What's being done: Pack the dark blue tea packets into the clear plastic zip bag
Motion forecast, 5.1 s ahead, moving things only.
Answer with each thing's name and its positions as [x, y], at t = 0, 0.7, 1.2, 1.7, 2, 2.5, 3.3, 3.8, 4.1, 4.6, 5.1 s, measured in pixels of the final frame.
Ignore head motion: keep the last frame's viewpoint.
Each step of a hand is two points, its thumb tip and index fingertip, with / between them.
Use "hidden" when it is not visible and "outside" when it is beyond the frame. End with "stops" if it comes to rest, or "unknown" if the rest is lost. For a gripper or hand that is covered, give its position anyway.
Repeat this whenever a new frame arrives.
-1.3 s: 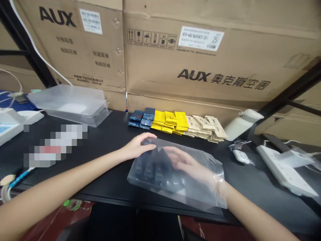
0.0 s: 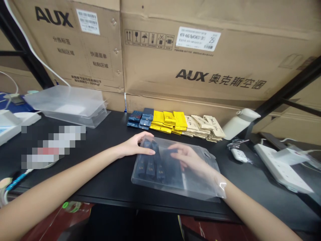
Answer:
clear plastic bag: [176, 168] [175, 170] [171, 159] [172, 159] [172, 164] [176, 167] [175, 170] [161, 151] [161, 151] [161, 151] [160, 155]
dark blue tea packet: [172, 169] [170, 170] [167, 157] [169, 155] [170, 156] [159, 162] [158, 161] [146, 145] stops
dark blue tea packet: [135, 116] [135, 116] [135, 116] [135, 116] [135, 116] [135, 116] [135, 116] [135, 116] [135, 116] [129, 113] [156, 119]
left hand: [154, 153]/[154, 138] [152, 152]/[152, 136] [149, 144]/[148, 132] [150, 145]/[149, 132] [151, 146]/[150, 133] [153, 149]/[152, 135] [154, 154]/[154, 134] [141, 126]/[138, 120] [133, 119]/[131, 116] [124, 116]/[121, 118] [144, 126]/[138, 125]
right hand: [169, 154]/[166, 150] [175, 169]/[165, 165] [179, 148]/[170, 144] [177, 151]/[185, 164] [171, 170]/[167, 160] [170, 173]/[161, 152] [165, 165]/[162, 145] [179, 143]/[177, 144] [179, 143]/[176, 144] [177, 143]/[176, 144] [196, 131]/[198, 140]

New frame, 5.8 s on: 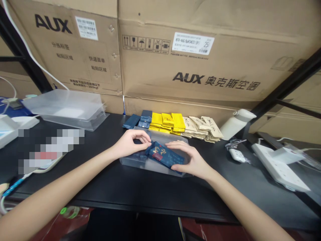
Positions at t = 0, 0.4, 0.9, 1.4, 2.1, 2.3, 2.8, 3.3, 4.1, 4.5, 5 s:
clear plastic bag: [157, 157] [157, 157] [158, 154] [154, 152] [154, 152] [154, 152] [153, 152] [153, 152] [168, 165] [170, 170] [170, 170]
dark blue tea packet: hidden hidden [144, 152] [140, 148] [140, 148] [140, 148] [139, 149] [139, 148] [149, 158] [152, 163] [151, 165]
dark blue tea packet: [165, 155] [166, 152] [179, 136] [201, 150] [203, 149] [201, 148] [191, 151] [184, 153] [161, 163] stops
left hand: [152, 144]/[150, 143] [152, 144]/[152, 145] [148, 139]/[149, 132] [143, 140]/[142, 127] [143, 140]/[142, 128] [142, 140]/[142, 128] [142, 139]/[141, 129] [142, 139]/[141, 130] [150, 144]/[151, 138] [154, 151]/[157, 146] [154, 157]/[159, 145]
right hand: [170, 167]/[166, 149] [173, 152]/[170, 140] [179, 145]/[186, 137] [205, 149]/[199, 144] [205, 145]/[197, 139] [204, 145]/[198, 140] [193, 146]/[187, 142] [191, 157]/[181, 146] [171, 162]/[163, 158] [164, 160]/[163, 148] [168, 162]/[160, 155]

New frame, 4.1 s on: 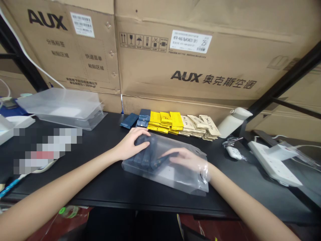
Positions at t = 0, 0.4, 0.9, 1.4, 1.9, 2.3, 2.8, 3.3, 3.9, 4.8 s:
clear plastic bag: [166, 163] [168, 168] [168, 168] [160, 158] stops
dark blue tea packet: [147, 157] [150, 162] [149, 163] [143, 150] stops
dark blue tea packet: [160, 161] [159, 160] [158, 161] [151, 151] stops
dark blue tea packet: [129, 120] [129, 120] [129, 120] [129, 120] [132, 119] [131, 120] [131, 120] [131, 120] [132, 119] [135, 117]
left hand: [148, 143]/[149, 137] [153, 149]/[156, 145] [152, 155]/[157, 143] [134, 126]/[136, 124] [131, 129]/[132, 124] [130, 131]/[130, 122] [130, 130]/[126, 125] [128, 128]/[126, 125] [129, 125]/[127, 123] [134, 127]/[133, 127]
right hand: [169, 160]/[161, 157] [162, 159]/[161, 147] [166, 160]/[158, 154] [170, 150]/[167, 151] [170, 151]/[166, 152] [170, 151]/[166, 153] [170, 152]/[166, 152] [170, 152]/[167, 152] [171, 152]/[167, 152] [172, 154]/[168, 153]

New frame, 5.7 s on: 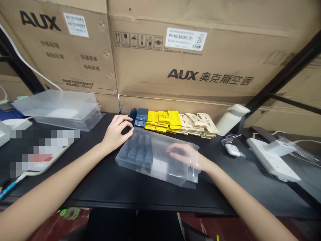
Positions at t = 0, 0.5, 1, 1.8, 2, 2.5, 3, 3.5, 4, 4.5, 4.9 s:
clear plastic bag: [158, 157] [158, 157] [159, 157] [161, 158] [164, 160] [168, 161] [167, 161] [166, 160] [160, 162] stops
dark blue tea packet: [140, 149] [140, 148] [141, 149] [143, 150] [146, 152] [151, 155] [151, 156] [148, 154] hidden hidden hidden
dark blue tea packet: [148, 150] [148, 150] [149, 150] [151, 152] [154, 154] [159, 157] [160, 159] [156, 156] hidden hidden hidden
dark blue tea packet: [132, 116] [132, 116] [130, 119] [130, 119] [130, 119] [130, 119] [129, 119] [120, 114] [154, 133] [156, 142] [161, 148]
left hand: [133, 127]/[132, 129] [133, 127]/[133, 129] [132, 129]/[134, 131] [134, 129]/[137, 131] [136, 131]/[140, 131] [140, 135]/[142, 128] [132, 131]/[134, 124] [119, 118]/[120, 118] [148, 142]/[147, 132] [151, 148]/[153, 138] [155, 153]/[156, 144]
right hand: [170, 154]/[166, 152] [172, 154]/[168, 151] [172, 153]/[169, 150] [166, 158]/[160, 154] [167, 168]/[160, 160] [166, 168]/[157, 146] [167, 167]/[159, 148] [168, 157]/[161, 163] [166, 151]/[158, 154] [190, 131]/[189, 132] [172, 144]/[169, 137]

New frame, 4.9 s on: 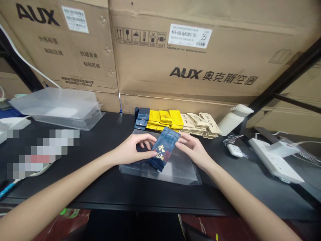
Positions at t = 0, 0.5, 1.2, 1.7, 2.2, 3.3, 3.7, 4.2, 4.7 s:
clear plastic bag: [165, 166] [160, 159] [146, 147] stops
dark blue tea packet: [164, 149] [177, 138] [190, 141] [184, 143] [188, 146] [187, 151] [186, 155] [190, 158] [195, 156]
left hand: [157, 154]/[158, 144] [151, 158]/[154, 138] [139, 146]/[140, 129] stops
right hand: [174, 144]/[171, 137] [187, 136]/[181, 132] [191, 141]/[197, 142] [179, 150]/[182, 128] [183, 144]/[183, 128] [182, 150]/[176, 144] [184, 164]/[173, 159] [186, 165]/[173, 152] [192, 155]/[178, 146]

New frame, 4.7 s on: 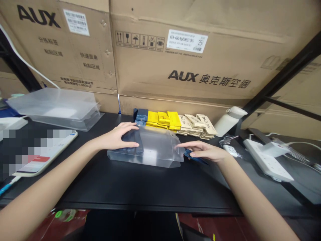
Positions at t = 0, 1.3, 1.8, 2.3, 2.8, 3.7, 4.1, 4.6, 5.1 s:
dark blue tea packet: [192, 156] [184, 158] [184, 158] hidden hidden hidden hidden hidden hidden
right hand: [189, 156]/[176, 147] [173, 156]/[169, 138] [171, 156]/[169, 142] [171, 153]/[168, 141] stops

